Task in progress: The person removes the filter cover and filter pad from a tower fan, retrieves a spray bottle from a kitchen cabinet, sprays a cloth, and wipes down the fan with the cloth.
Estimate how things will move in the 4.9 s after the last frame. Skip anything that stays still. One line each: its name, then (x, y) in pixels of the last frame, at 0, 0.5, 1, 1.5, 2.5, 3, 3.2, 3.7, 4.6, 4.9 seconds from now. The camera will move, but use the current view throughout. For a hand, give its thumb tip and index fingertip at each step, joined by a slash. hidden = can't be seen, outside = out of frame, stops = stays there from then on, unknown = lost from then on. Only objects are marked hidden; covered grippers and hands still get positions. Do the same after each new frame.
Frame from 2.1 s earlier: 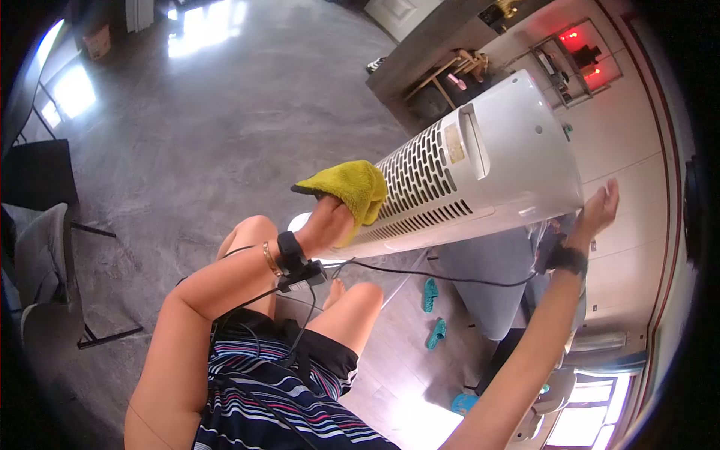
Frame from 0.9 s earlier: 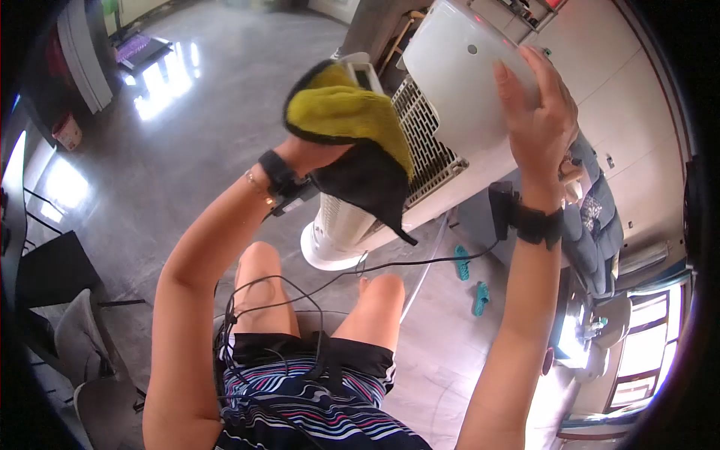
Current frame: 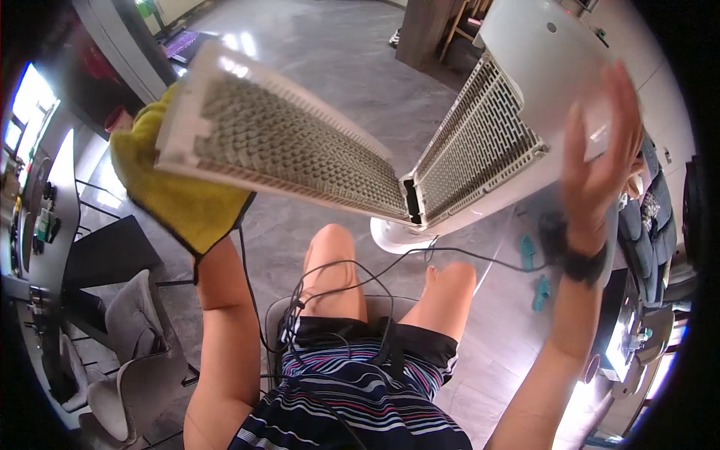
yellow and black cloth: (174, 193) (126, 233) (223, 218) (221, 227) (202, 277) (196, 289) (193, 287) (196, 288) (194, 280) (189, 278)
white slotted filter cover: (287, 146) (247, 200) (312, 219) (308, 231) (285, 260) (310, 263) (309, 262) (312, 261) (308, 262) (306, 264)
green honeycomb filter pad: (295, 146) (269, 200) (341, 233) (336, 246) (289, 255) (310, 263) stops
left hand: (134, 170)/(159, 115) (150, 246)/(166, 207) (258, 212)/(275, 198) (262, 220)/(276, 207) (201, 263)/(202, 252) (192, 283)/(197, 274) (195, 283)/(198, 273) (191, 281)/(198, 274) (193, 277)/(199, 269) (188, 279)/(193, 269)
right hand: (583, 95)/(599, 73) (362, 245)/(354, 203) (326, 222)/(337, 160) (327, 220)/(333, 174) (268, 260)/(258, 224) (433, 259)/(440, 242) (410, 253)/(421, 234) (409, 252)/(416, 231) (408, 248)/(416, 236) (410, 249)/(412, 244)

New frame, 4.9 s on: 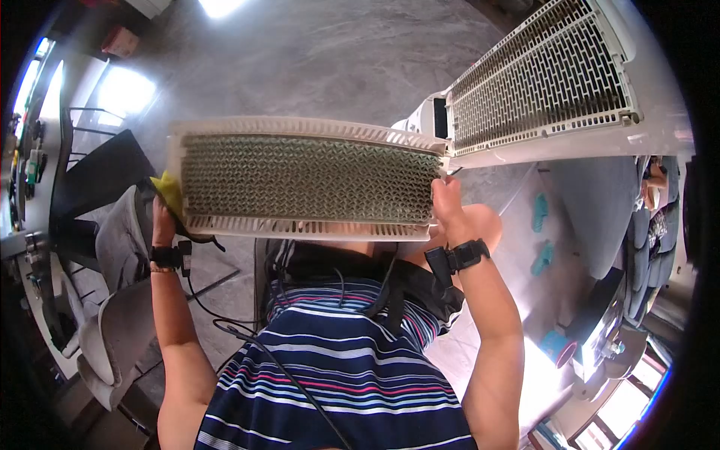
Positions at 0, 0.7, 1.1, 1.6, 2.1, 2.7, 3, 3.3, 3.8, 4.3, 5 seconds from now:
yellow and black cloth: (170, 193) (172, 197) (172, 195) (175, 202) (174, 206) (174, 209) (173, 204) (174, 206) (171, 205) (176, 199) (175, 198)
left hand: (168, 196)/(175, 183) (171, 199)/(177, 186) (180, 201)/(181, 190) (175, 201)/(182, 189) (173, 208)/(178, 194) (170, 210)/(172, 197) (170, 205)/(176, 192) (171, 209)/(175, 195) (166, 205)/(170, 191) (173, 198)/(179, 187) (172, 198)/(180, 187)
right hand: (432, 178)/(435, 172) (428, 193)/(446, 165) (427, 187)/(441, 171) (427, 178)/(444, 167) (437, 172)/(449, 173) (428, 171)/(448, 163) (428, 175)/(446, 161) (429, 176)/(442, 186) (422, 186)/(434, 185) (436, 190)/(445, 173) (427, 212)/(426, 204)

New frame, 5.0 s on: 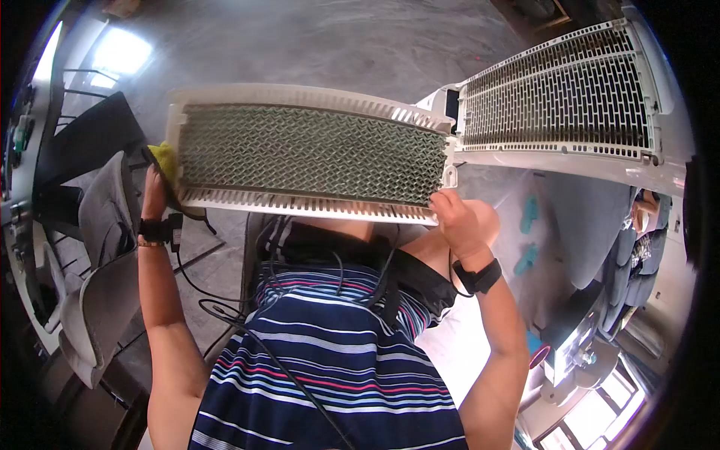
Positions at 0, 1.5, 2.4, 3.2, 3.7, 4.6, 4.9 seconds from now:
yellow and black cloth: (165, 166) (173, 165) (173, 186) (177, 185) (142, 202) (157, 227) (155, 228)
white slotted filter cover: (309, 153) (313, 187) (312, 149) (278, 149) (272, 121) (286, 142) (287, 146)
green honeycomb filter pad: (312, 152) (342, 134) (508, 76) (380, 107) (477, 75) (430, 102) (429, 109)
left hand: (162, 167)/(172, 155) (170, 158)/(181, 151) (169, 168)/(182, 163) (174, 171)/(183, 162) (131, 193)/(137, 177) (146, 212)/(151, 200) (150, 221)/(151, 207)
right hand: (434, 205)/(434, 197) (480, 178)/(484, 167) (578, 213)/(610, 205) (439, 212)/(438, 192) (493, 112)/(516, 98) (417, 114)/(436, 114) (420, 125)/(436, 122)

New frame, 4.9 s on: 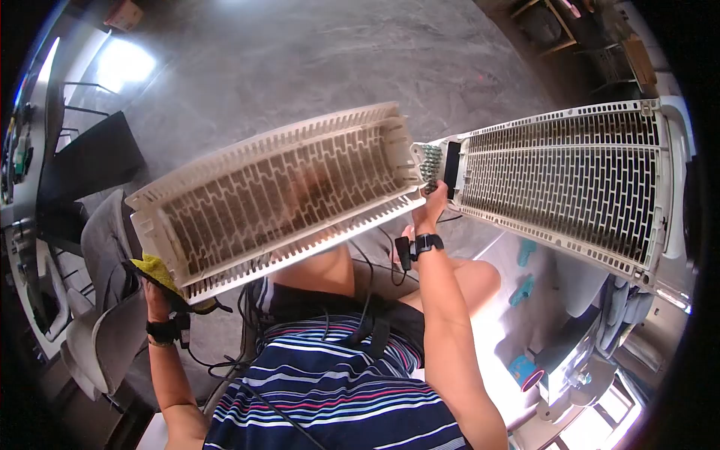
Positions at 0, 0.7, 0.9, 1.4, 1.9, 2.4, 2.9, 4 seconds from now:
yellow and black cloth: (159, 279) (161, 281) (165, 274) (167, 273) (172, 271) (164, 269) (168, 271) (180, 262)
white slotted filter cover: (283, 199) (293, 212) (291, 217) (285, 222) (273, 232) (256, 234) (253, 237) (283, 231)
left hand: (154, 273)/(153, 259) (155, 271)/(158, 256) (165, 269)/(165, 251) (166, 276)/(165, 251) (173, 272)/(174, 251) (170, 254)/(170, 230) (170, 267)/(167, 241) (179, 259)/(182, 242)
right hand: (418, 182)/(435, 177) (463, 211)/(463, 200) (438, 226)/(435, 215) (392, 239)/(390, 236) (320, 268)/(312, 249) (259, 284)/(248, 260) (205, 286)/(194, 267) (235, 248)/(239, 203)

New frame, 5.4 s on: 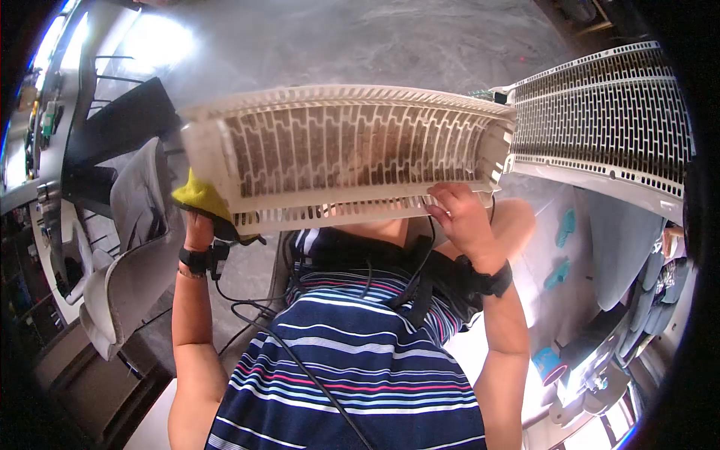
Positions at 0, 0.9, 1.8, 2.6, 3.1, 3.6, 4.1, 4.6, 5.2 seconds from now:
yellow and black cloth: (205, 202) (202, 205) (208, 192) (192, 186) (202, 144) (392, 152) (395, 151) (397, 155) (394, 158)
white slotted filter cover: (349, 154) (340, 156) (343, 147) (362, 143) (375, 141) (378, 138) (375, 140) (368, 141) (366, 142)
left hand: (205, 199)/(207, 179) (213, 199)/(215, 191) (214, 185)/(214, 169) (178, 178)/(187, 164) (196, 188)/(194, 156) (479, 156)/(473, 146) (476, 141)/(474, 134) (470, 158)/(473, 146) (467, 151)/(472, 131)
right hand: (435, 206)/(435, 191) (417, 168)/(419, 167) (419, 172)/(422, 170) (495, 185)/(505, 163) (502, 184)/(509, 168) (498, 197)/(516, 182) (500, 198)/(509, 184) (494, 196)/(499, 186) (491, 198)/(498, 186)

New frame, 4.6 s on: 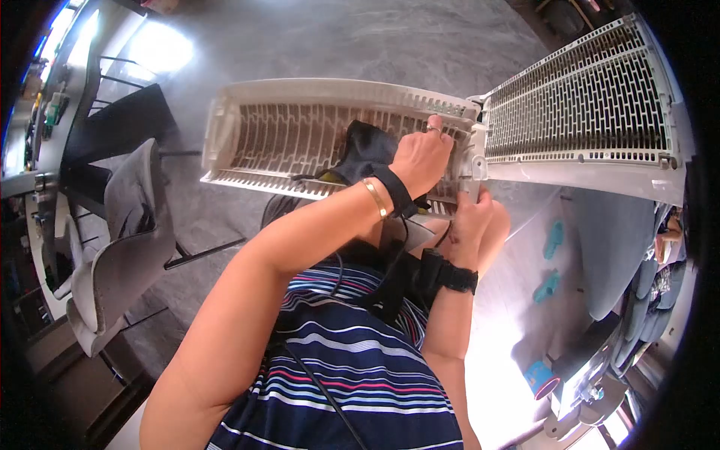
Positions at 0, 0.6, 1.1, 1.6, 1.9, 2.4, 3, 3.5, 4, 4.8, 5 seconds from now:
yellow and black cloth: (366, 152) (362, 154) (363, 159) (359, 169) (357, 170) (352, 172) (371, 184) (361, 183) (359, 186) (360, 190) (369, 196)
white slotted filter cover: (341, 141) (340, 143) (339, 148) (337, 158) (335, 157) (335, 161) (332, 160) (331, 162) (333, 173) (319, 172) (312, 166)
left hand: (437, 153)/(440, 142) (433, 146)/(437, 126) (416, 147)/(417, 124) (403, 147)/(401, 127) (394, 155)/(397, 133) (393, 160)/(391, 143) (351, 148)/(360, 123) (336, 148)/(339, 131) (330, 162)/(331, 139) (341, 155)/(341, 137) (353, 153)/(354, 138)
right hand: (463, 191)/(470, 183) (462, 194)/(470, 184) (462, 193)/(473, 189) (462, 197)/(475, 187) (459, 201)/(471, 190) (459, 198)/(470, 190) (465, 187)/(477, 180) (465, 190)/(479, 180) (463, 188)/(480, 181) (463, 164)/(492, 126) (339, 122)/(338, 86)

